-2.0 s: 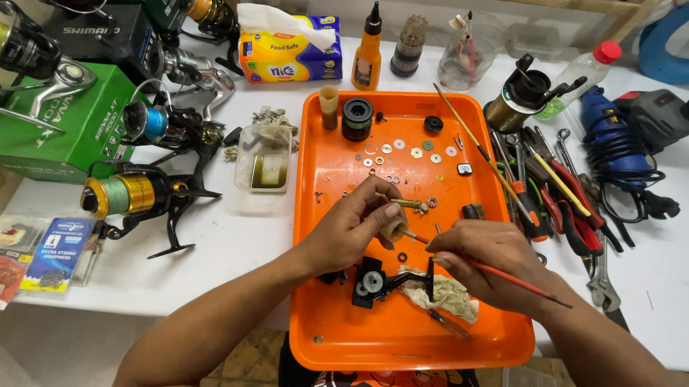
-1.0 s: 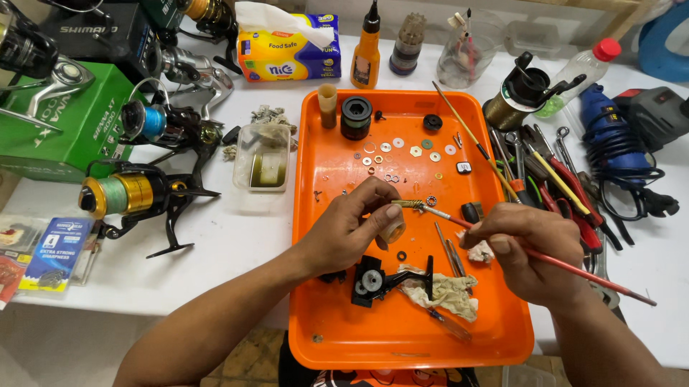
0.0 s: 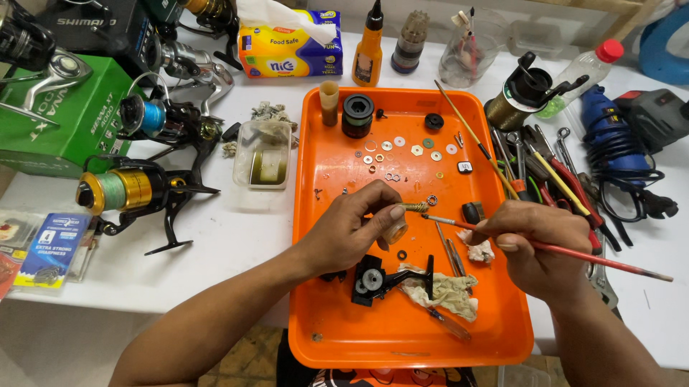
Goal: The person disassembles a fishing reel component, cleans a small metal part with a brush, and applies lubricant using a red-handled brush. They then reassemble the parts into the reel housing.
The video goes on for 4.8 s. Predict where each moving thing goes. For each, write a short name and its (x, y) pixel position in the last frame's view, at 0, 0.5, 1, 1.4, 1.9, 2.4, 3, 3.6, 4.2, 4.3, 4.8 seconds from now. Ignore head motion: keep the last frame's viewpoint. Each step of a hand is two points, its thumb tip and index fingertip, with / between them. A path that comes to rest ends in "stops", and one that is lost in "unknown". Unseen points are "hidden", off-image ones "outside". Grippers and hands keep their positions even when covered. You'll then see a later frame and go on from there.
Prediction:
red-handled brush: (541, 246) (541, 248) (530, 264) (520, 268) (525, 262) (548, 243) (547, 221) (546, 238) (554, 222) (544, 236) (556, 234)
brass pinion gear: (412, 206) (412, 209) (411, 208) (410, 209) (412, 209) (411, 210) (413, 214) (413, 214) (415, 218) stops
left hand: (400, 209)/(397, 217) (401, 211)/(397, 218) (400, 207)/(398, 220) (400, 209)/(396, 220) (399, 206)/(396, 220) (399, 208)/(398, 222) (401, 211)/(400, 227) (403, 212)/(400, 225) (406, 219)/(399, 226) stops
right hand: (507, 239)/(481, 226) (511, 239)/(484, 225) (492, 256)/(475, 234) (477, 257)/(470, 243) (483, 250)/(473, 239) (517, 239)/(482, 229) (521, 212)/(483, 217) (515, 233)/(480, 227) (531, 208)/(492, 215) (511, 231)/(478, 229) (525, 219)/(490, 223)

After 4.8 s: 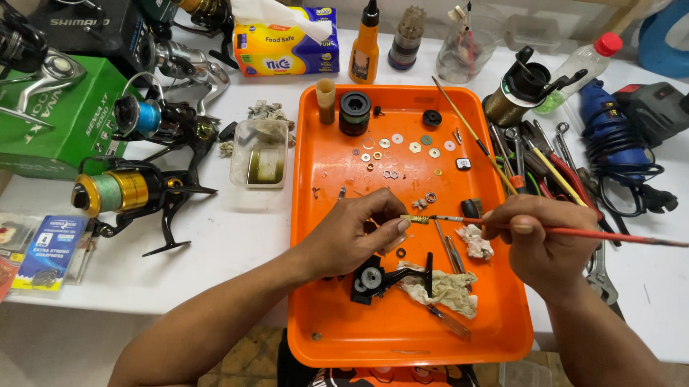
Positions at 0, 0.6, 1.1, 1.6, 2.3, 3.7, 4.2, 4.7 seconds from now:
red-handled brush: (554, 230) (542, 200) (549, 216) (549, 219) (549, 224) (556, 203) (550, 213) (564, 213)
right hand: (523, 215)/(488, 220) (523, 182)/(489, 213) (521, 212)/(495, 212) (519, 217)/(494, 222) (516, 222)/(491, 225) (544, 194)/(515, 210) (534, 207)/(505, 212) (542, 206)/(510, 211)

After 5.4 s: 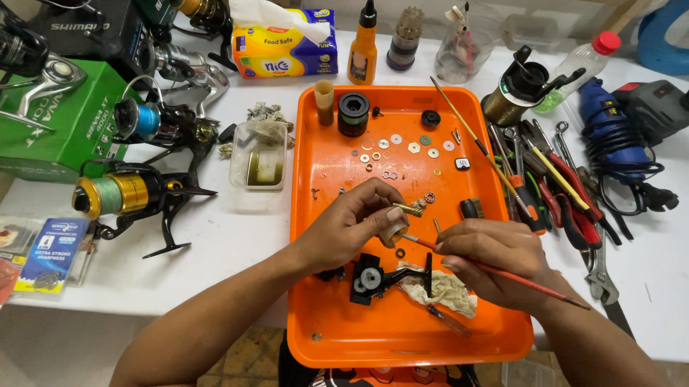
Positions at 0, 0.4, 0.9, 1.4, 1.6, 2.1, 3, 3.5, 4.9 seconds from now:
red-handled brush: (492, 270) (546, 244) (556, 256) (553, 268) (554, 266) (557, 271) (532, 298) (538, 285) (545, 280)
brass pinion gear: (407, 209) (408, 210) (413, 218) stops
left hand: (396, 212)/(403, 205) (398, 213)/(400, 213) (400, 222)/(404, 215) (400, 227)/(407, 219) (399, 226)/(409, 220) (401, 227)/(406, 227) (404, 230)/(406, 224) stops
right hand: (441, 256)/(439, 252) (510, 234)/(485, 233) (531, 238)/(506, 231) (518, 246)/(499, 244) (521, 245)/(502, 243) (521, 247)/(504, 246) (489, 279)/(478, 262) (501, 265)/(491, 250) (508, 256)/(498, 245)

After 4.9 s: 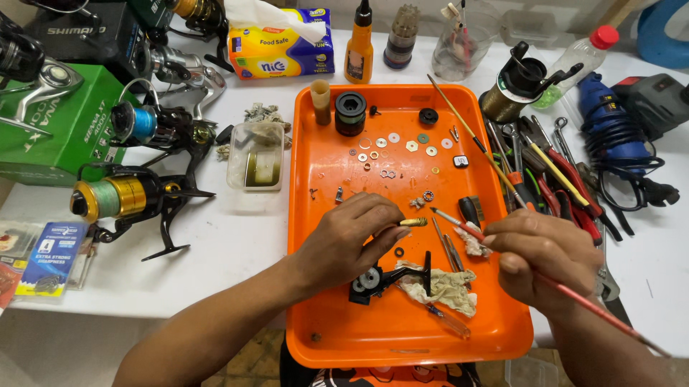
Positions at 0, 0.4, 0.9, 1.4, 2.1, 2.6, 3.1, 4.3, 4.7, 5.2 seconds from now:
red-handled brush: (543, 277) (557, 266) (561, 227) (562, 208) (544, 209) (531, 206) (525, 206) (511, 275) (525, 265) (519, 273)
brass pinion gear: (412, 223) (414, 224) (420, 227) (426, 243) (428, 262) (430, 268) (430, 271) (403, 206) stops
left hand: (405, 231)/(401, 224) (404, 232)/(403, 225) (400, 232)/(408, 226) (411, 247)/(411, 247) (415, 262)/(415, 269) (415, 268)/(415, 275) (416, 269)/(417, 276) (392, 214)/(387, 214) (395, 216)/(389, 216) (391, 208)/(386, 215)
right hand: (505, 255)/(495, 244) (528, 242)/(507, 235) (536, 210)/(511, 223) (534, 189)/(514, 218) (518, 190)/(501, 227) (508, 185)/(492, 223) (494, 190)/(483, 223) (477, 259)/(466, 239) (491, 246)/(478, 234) (480, 255)/(471, 237)

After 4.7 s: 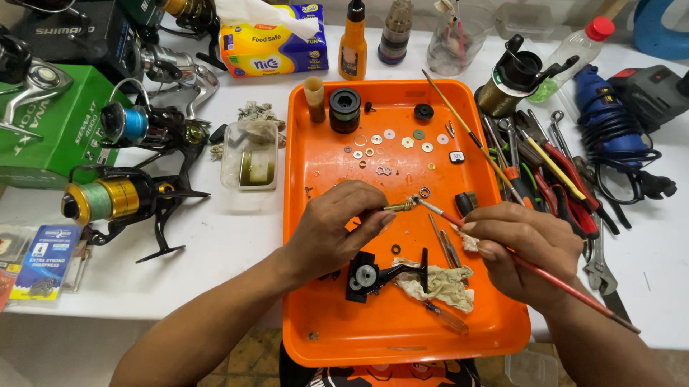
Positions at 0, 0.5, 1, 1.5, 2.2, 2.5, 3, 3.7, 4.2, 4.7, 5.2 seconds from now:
red-handled brush: (520, 261) (514, 269) (511, 272) (510, 266) (519, 265) (529, 266) (536, 256) (507, 275) (538, 259) (539, 227) (540, 218)
brass pinion gear: (398, 206) (396, 205) (396, 207) (397, 209) (400, 210) (400, 210) (401, 210) (399, 209) (400, 208) (404, 216) (407, 223)
left hand: (389, 214)/(384, 213) (386, 206)/(381, 213) (386, 204)/(386, 214) (388, 207)/(385, 217) (391, 213)/(388, 218) (391, 212)/(389, 216) (391, 216)/(392, 214) (391, 215)/(391, 212) (391, 213)/(391, 212) (395, 222)/(399, 215) (398, 226)/(403, 219)
right hand: (486, 243)/(473, 231) (475, 252)/(467, 234) (472, 261)/(458, 242) (473, 255)/(457, 238) (481, 249)/(467, 239) (489, 244)/(475, 238) (500, 234)/(483, 231) (473, 263)/(459, 242) (504, 238)/(487, 231) (507, 212)/(486, 225) (511, 204)/(487, 220)

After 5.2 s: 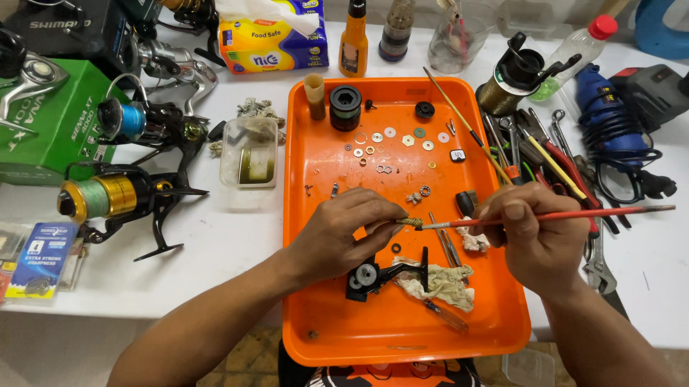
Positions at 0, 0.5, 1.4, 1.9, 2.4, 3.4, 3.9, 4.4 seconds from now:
red-handled brush: (543, 217) (548, 189) (555, 199) (560, 212) (563, 211) (540, 224) (540, 211) (557, 204)
right hand: (514, 203)/(489, 219) (527, 168)/(507, 198) (532, 184)/(508, 198) (547, 198)/(512, 211) (555, 198)/(517, 209) (516, 211)/(487, 217) (518, 197)/(492, 206) (541, 187)/(509, 202)

